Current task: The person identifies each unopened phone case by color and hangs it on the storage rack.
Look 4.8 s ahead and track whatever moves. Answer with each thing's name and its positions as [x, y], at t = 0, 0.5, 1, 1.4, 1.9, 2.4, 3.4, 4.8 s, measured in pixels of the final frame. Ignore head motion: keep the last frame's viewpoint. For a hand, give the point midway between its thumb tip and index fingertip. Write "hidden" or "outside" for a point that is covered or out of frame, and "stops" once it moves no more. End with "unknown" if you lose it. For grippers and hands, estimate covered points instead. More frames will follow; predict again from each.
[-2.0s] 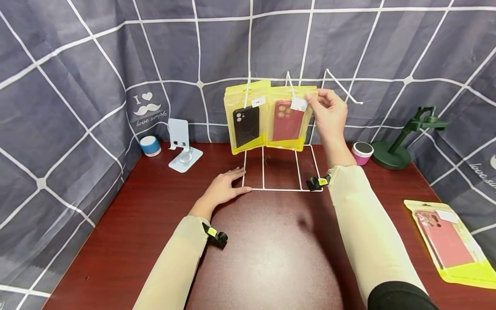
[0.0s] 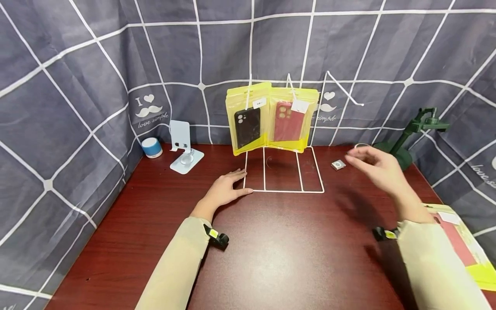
pink phone case in yellow pouch: [454, 243] [425, 228] [406, 218] [396, 208] [397, 206] [393, 207] [314, 204] [315, 143]

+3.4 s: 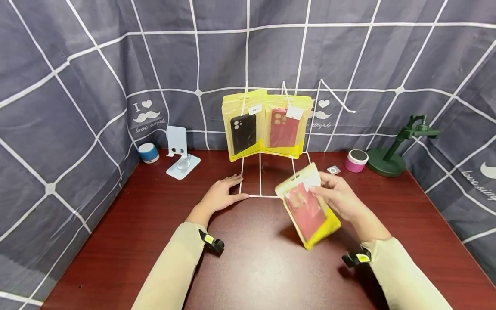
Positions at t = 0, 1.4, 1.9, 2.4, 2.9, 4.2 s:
pink phone case in yellow pouch: [307, 208] [304, 147] [301, 147] [288, 138] [290, 134] hidden
right hand: [310, 185] [308, 127] [305, 129] [291, 141] [292, 137] unknown

